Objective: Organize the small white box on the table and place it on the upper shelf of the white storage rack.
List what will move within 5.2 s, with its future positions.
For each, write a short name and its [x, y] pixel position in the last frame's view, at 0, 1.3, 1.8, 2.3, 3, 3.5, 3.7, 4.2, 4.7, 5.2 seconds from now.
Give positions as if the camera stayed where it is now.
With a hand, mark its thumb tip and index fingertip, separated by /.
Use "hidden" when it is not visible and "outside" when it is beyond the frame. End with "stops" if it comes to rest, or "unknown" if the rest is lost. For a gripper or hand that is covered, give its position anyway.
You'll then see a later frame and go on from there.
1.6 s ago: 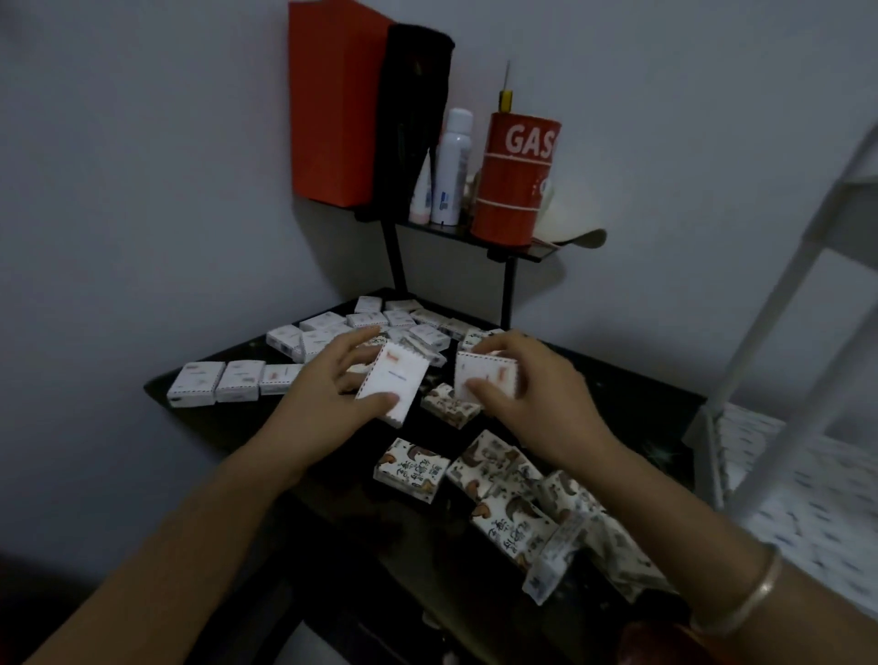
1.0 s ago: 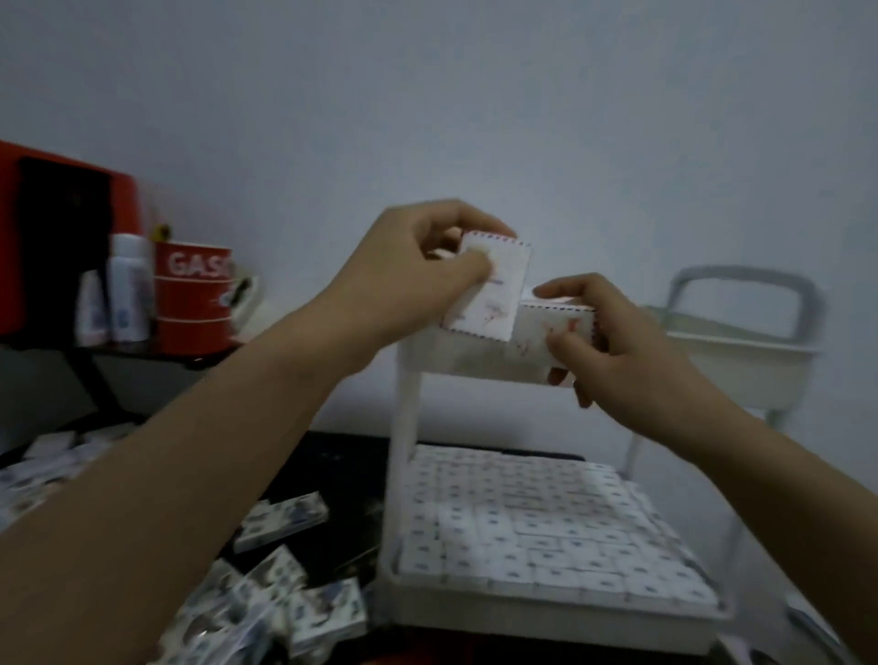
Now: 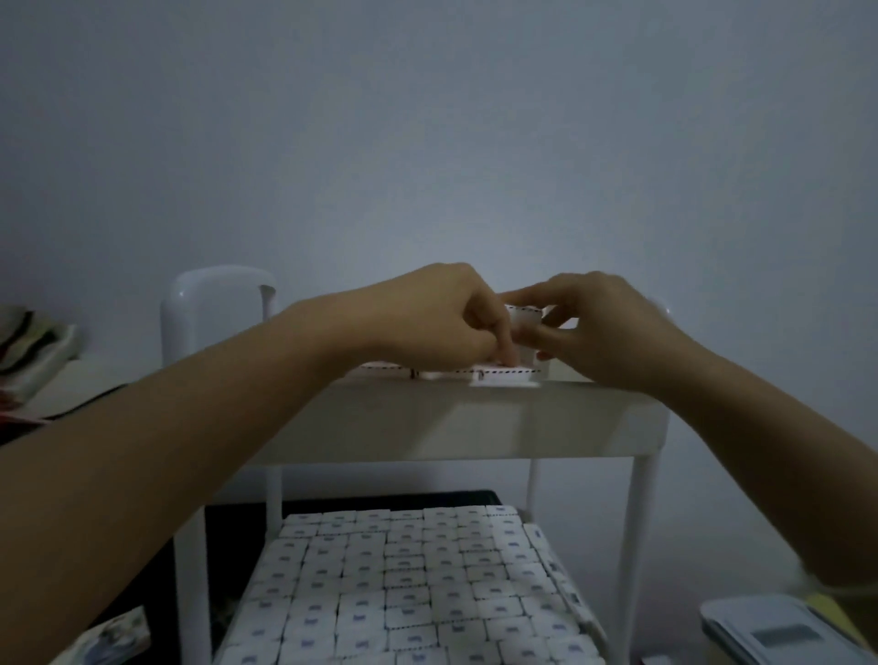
left hand: [489, 336]/[525, 365] outside outside outside outside outside outside outside outside outside
right hand: [502, 320]/[489, 298] outside outside outside outside/[35, 641] outside outside outside outside outside

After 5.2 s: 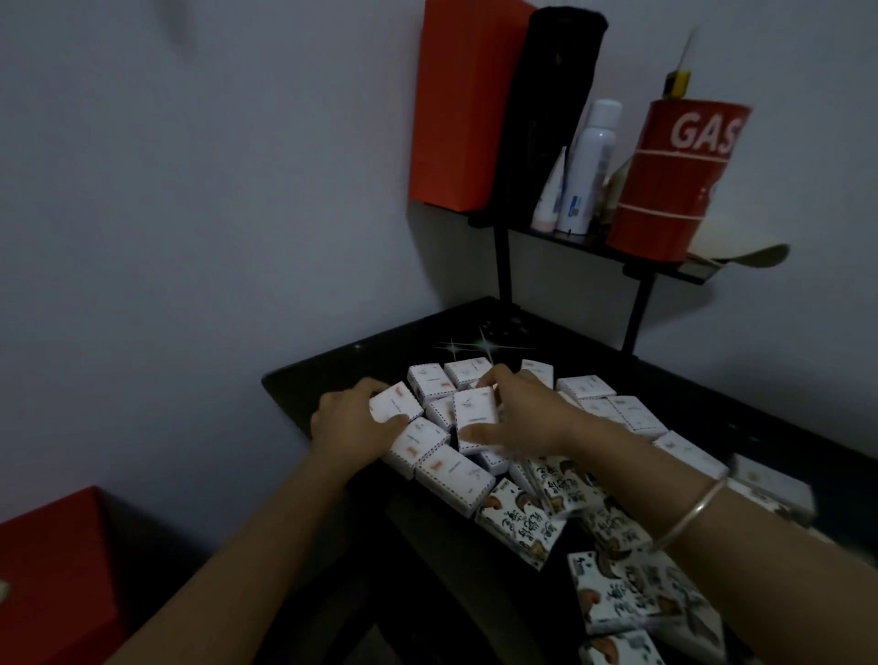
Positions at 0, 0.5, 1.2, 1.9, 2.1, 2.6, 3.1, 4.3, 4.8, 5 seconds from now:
small white box with striped edges: [395, 403] [539, 320] hidden hidden hidden hidden hidden hidden hidden hidden
small white box with striped edges: [476, 415] [612, 347] hidden hidden hidden hidden hidden hidden hidden hidden
small white box with striped edges: hidden hidden hidden hidden hidden hidden hidden [645, 461] [744, 335] outside
small white box with striped edges: hidden hidden hidden hidden hidden hidden hidden [756, 460] outside hidden
left hand: [404, 411]/[387, 386] [534, 305]/[548, 286] unknown
right hand: [457, 431]/[477, 379] [614, 345]/[608, 273] unknown

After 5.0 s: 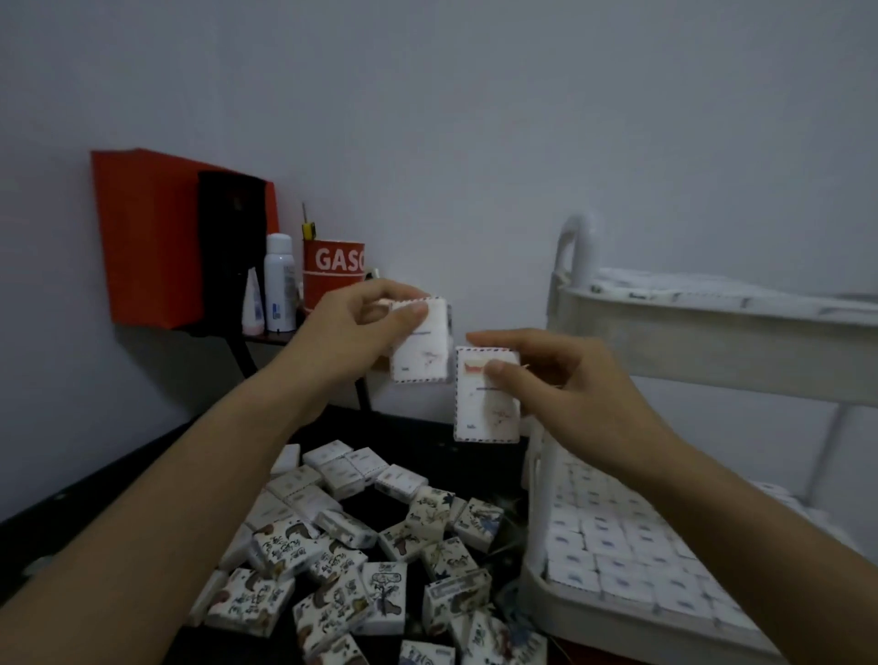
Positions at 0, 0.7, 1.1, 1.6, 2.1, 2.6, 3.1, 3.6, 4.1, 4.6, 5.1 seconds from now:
small white box with striped edges: [420, 340] [843, 182] [824, 255] [808, 296] hidden hidden hidden hidden hidden hidden hidden
small white box with striped edges: [487, 394] outside outside [855, 266] [799, 289] hidden hidden hidden hidden hidden hidden
small white box with striped edges: [313, 503] hidden hidden hidden hidden hidden hidden [317, 507] [324, 500] [346, 446] [584, 307]
small white box with striped edges: [401, 481] [401, 481] [401, 481] [401, 481] [401, 481] [401, 481] [401, 481] [398, 483] [382, 457] [409, 443] [680, 338]
left hand: [420, 303]/[435, 299] outside/[860, 157] [852, 241]/[874, 212] [823, 281]/[835, 284] [780, 254]/[814, 268] [741, 267]/[803, 299] [335, 469]/[360, 486] [310, 498]/[313, 481] [323, 513]/[319, 478] [357, 438]/[353, 423] [589, 302]/[605, 254]
right hand: [487, 360]/[462, 336] outside outside [809, 249]/[859, 273] [778, 245]/[774, 306] [808, 227]/[807, 258] [415, 465]/[407, 454] [402, 475]/[417, 474] [377, 472]/[375, 426] [398, 437]/[408, 410] [685, 306]/[663, 293]

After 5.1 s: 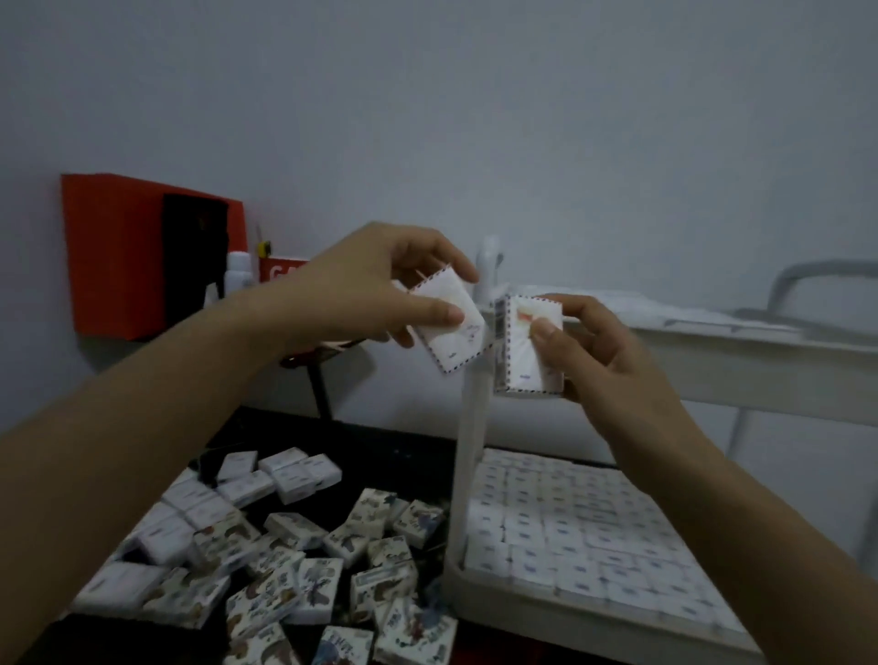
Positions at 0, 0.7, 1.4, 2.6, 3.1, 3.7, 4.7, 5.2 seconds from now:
small white box with striped edges: [447, 318] [658, 239] [642, 269] [672, 314] [678, 312] hidden hidden hidden
small white box with striped edges: [531, 344] [735, 240] [682, 304] hidden [702, 277] [678, 291] hidden hidden
left hand: [462, 314]/[478, 275] [656, 233]/[660, 212] [653, 242]/[663, 236] [656, 301]/[687, 314] [652, 300]/[690, 312] [654, 288]/[666, 304] [446, 335]/[468, 353] [216, 487]/[231, 491]
right hand: [538, 318]/[524, 307] [723, 213]/[751, 212] [685, 281]/[679, 299] [696, 344]/[670, 334] [701, 286]/[697, 252] [672, 305]/[659, 288] [493, 387]/[480, 391] [322, 475]/[327, 451]

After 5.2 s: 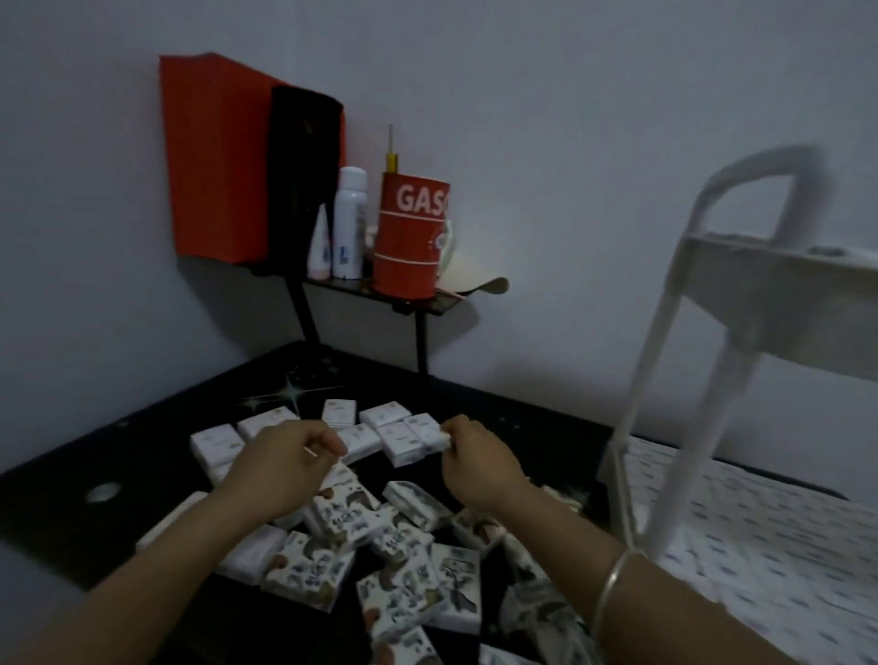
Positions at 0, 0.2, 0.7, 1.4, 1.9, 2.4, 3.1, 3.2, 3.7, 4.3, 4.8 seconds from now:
small white box with striped edges: [401, 441] [401, 441] [409, 458] [444, 394] outside outside outside outside outside hidden hidden
small white box with striped edges: [428, 432] [428, 432] [435, 428] [525, 416] outside outside outside outside hidden hidden hidden
left hand: [329, 446]/[346, 454] [376, 432]/[388, 426] [415, 451]/[412, 423] [454, 389]/[447, 373] outside outside outside outside outside outside [556, 323]/[577, 339]
right hand: [443, 446]/[443, 417] [432, 420]/[449, 396] [432, 431]/[448, 416] [509, 394]/[529, 388] outside outside outside outside outside outside [672, 339]/[659, 305]

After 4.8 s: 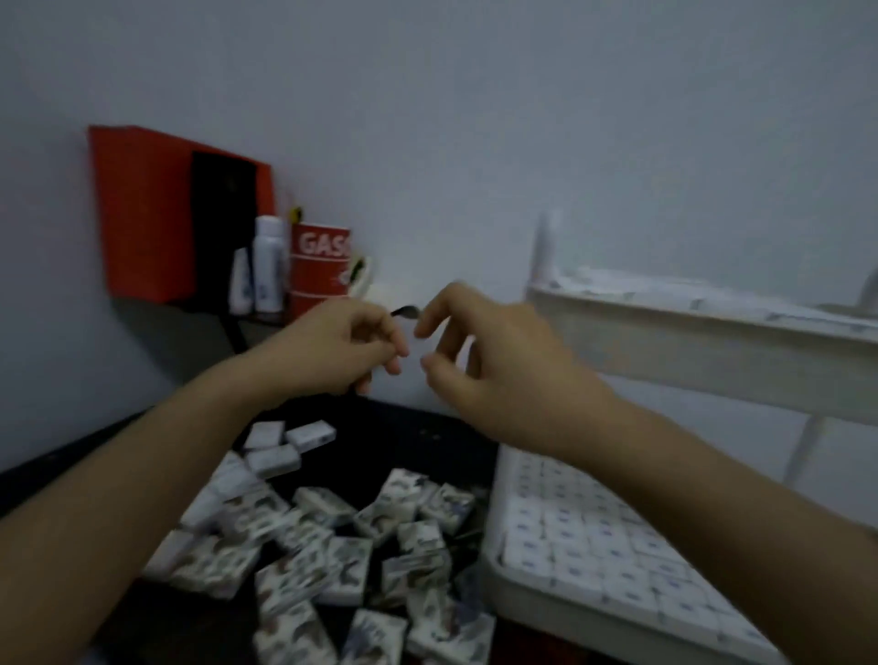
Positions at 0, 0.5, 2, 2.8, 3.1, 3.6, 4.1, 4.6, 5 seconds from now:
small white box with striped edges: [273, 461] [273, 461] [499, 182] [715, 222] [715, 269] [720, 281] [728, 283] hidden hidden
small white box with striped edges: [310, 436] [297, 436] [588, 229] [767, 234] [742, 255] [755, 256] [792, 234] [843, 215] outside
left hand: [391, 344]/[401, 356] [213, 464]/[231, 465] [505, 166]/[509, 180] [714, 212]/[714, 198] [718, 239]/[721, 236] [719, 260]/[729, 251] [735, 278]/[731, 273] [711, 264]/[723, 278] outside
right hand: [413, 352]/[415, 330] [321, 448]/[314, 427] [561, 236]/[575, 189] [762, 207]/[737, 244] [742, 226]/[723, 266] [755, 234]/[733, 267] [793, 216]/[778, 263] [840, 212]/[837, 205] outside

